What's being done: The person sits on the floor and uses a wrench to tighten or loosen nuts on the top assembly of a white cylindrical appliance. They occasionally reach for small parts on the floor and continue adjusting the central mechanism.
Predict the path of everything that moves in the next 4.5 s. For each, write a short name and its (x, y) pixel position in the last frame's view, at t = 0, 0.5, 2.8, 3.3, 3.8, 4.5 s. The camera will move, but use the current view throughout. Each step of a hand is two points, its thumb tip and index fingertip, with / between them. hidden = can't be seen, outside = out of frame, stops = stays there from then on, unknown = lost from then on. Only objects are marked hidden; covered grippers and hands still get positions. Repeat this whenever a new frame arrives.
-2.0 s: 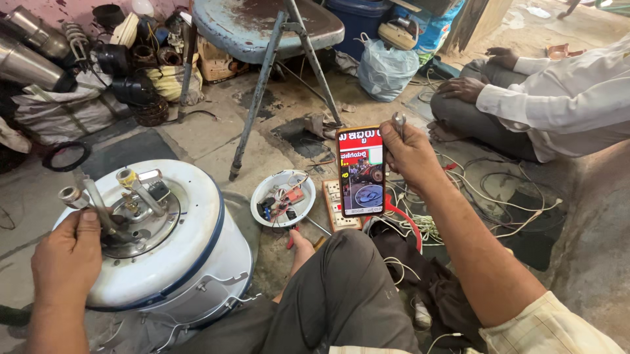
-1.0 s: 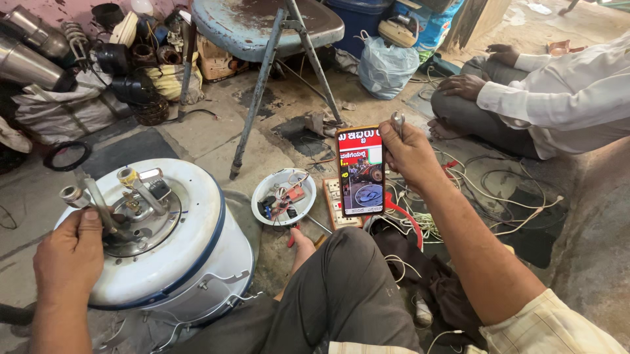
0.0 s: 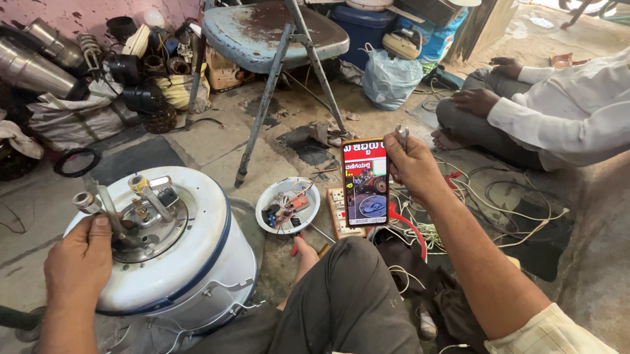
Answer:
silver wrench: (403, 140) (399, 149) hidden (282, 234) (230, 225) (226, 224)
white cylindrical water heater tank: (163, 249) (162, 245) (174, 252) (164, 265) (157, 270) (154, 274)
left hand: (104, 217)/(112, 219) (101, 216)/(107, 220) (124, 225)/(128, 224) (129, 251)/(128, 246) (122, 254)/(123, 248) (122, 257)/(121, 249)
right hand: (387, 138)/(382, 153) (383, 147)/(378, 160) (465, 194)/(461, 196) (298, 237)/(293, 229) (233, 218)/(235, 212) (228, 213)/(224, 201)

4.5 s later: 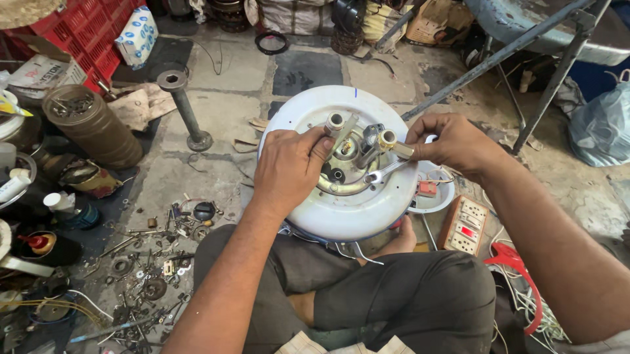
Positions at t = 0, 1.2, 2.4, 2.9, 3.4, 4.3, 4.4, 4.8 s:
silver wrench: (396, 167) (357, 254) (390, 162) (395, 169) (388, 211) (409, 193) (409, 184) (398, 173)
right hand: (406, 158)/(407, 146) (360, 272)/(348, 269) (397, 142)/(400, 142) (407, 152)/(420, 146) (406, 222)/(399, 247) (437, 199)/(424, 196) (433, 186)/(424, 179) (416, 166)/(410, 159)

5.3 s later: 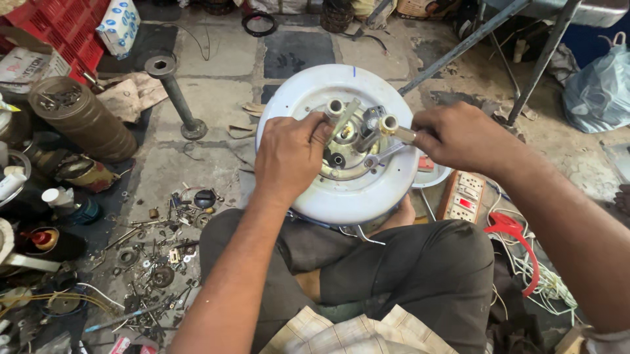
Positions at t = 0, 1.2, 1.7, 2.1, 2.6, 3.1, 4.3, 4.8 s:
silver wrench: (395, 149) (397, 187) (391, 159) (392, 173) (376, 194) (369, 194) (401, 163) (396, 151)
left hand: (331, 124)/(324, 118) (319, 135)/(313, 127) (319, 135)/(313, 128) (320, 136)/(313, 130) (319, 133)/(312, 129) (319, 130)/(311, 126) (328, 133)/(321, 123) (325, 132)/(320, 123)
right hand: (419, 141)/(418, 133) (419, 199)/(413, 196) (407, 148)/(410, 154) (406, 167)/(421, 185) (386, 206)/(372, 229) (373, 204)/(370, 221) (413, 160)/(417, 163) (411, 147)/(417, 139)

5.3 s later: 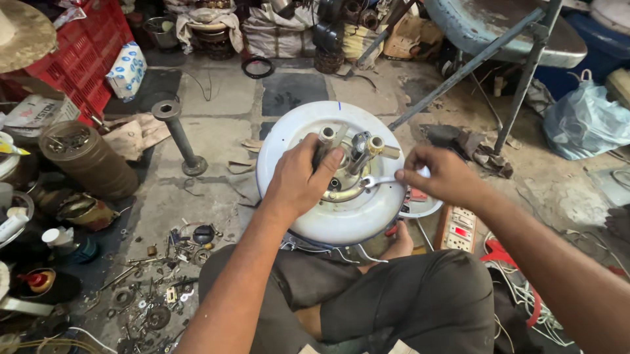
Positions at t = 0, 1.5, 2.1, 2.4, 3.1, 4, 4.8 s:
silver wrench: (392, 179) (379, 155) (372, 165) (394, 143) (403, 164) (376, 156) (376, 161)
white cylindrical water heater tank: (332, 178) (334, 157) (331, 156) (330, 157) (333, 160) (333, 158) (331, 152)
left hand: (341, 151)/(323, 152) (364, 210)/(354, 173) (362, 210)/(344, 180) (363, 206)/(343, 177) (368, 207)/(360, 159) (367, 203)/(348, 172) (342, 209)/(329, 163)
right hand: (399, 177)/(408, 176) (396, 163)/(378, 150) (388, 187)/(377, 158) (409, 168)/(396, 144) (417, 174)/(407, 159) (383, 170)/(375, 154) (393, 190)/(380, 158)

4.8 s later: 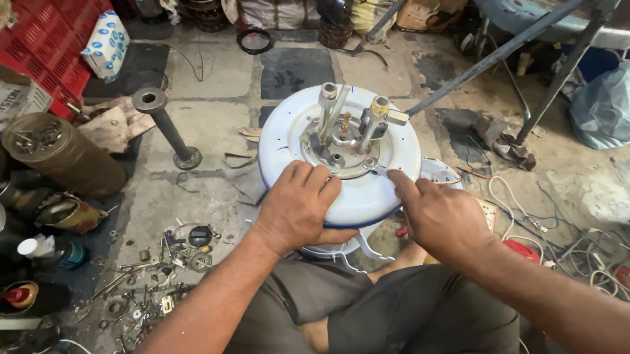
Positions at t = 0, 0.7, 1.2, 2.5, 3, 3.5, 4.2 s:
silver wrench: (391, 174) (403, 166) (392, 157) (372, 154) (392, 142) (381, 151) (369, 157)
white cylindrical water heater tank: (338, 168) (332, 168) (333, 167) (315, 162) (330, 158) (330, 157) (314, 157)
left hand: (350, 236)/(335, 183) (357, 232)/(330, 186) (356, 230)/(331, 179) (366, 211)/(333, 181) (360, 217)/(335, 174) (362, 220)/(336, 178) (360, 212)/(327, 179)
right hand: (410, 209)/(396, 172) (411, 196)/(398, 163) (413, 164)/(395, 149) (381, 170)/(373, 147) (406, 143)/(394, 135) (405, 167)/(385, 148) (379, 185)/(374, 154)

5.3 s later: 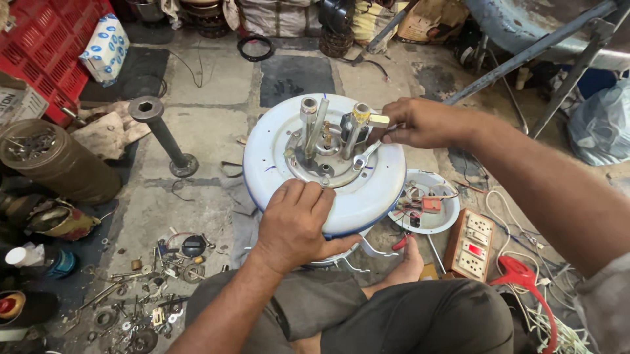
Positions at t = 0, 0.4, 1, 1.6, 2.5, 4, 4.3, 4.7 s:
silver wrench: (374, 148) (379, 167) (380, 169) (368, 173) (384, 155) (382, 179) (382, 179) (391, 197)
left hand: (355, 239)/(330, 193) (357, 237)/(329, 193) (357, 240)/(329, 198) (366, 231)/(341, 198) (356, 244)/(331, 197) (357, 244)/(332, 200) (357, 246)/(332, 200) (366, 248)/(338, 201)
right hand: (386, 145)/(372, 142) (398, 180)/(377, 163) (420, 184)/(391, 157) (379, 216)/(378, 170) (400, 151)/(386, 147) (404, 205)/(387, 177) (417, 215)/(388, 177) (401, 228)/(393, 203)

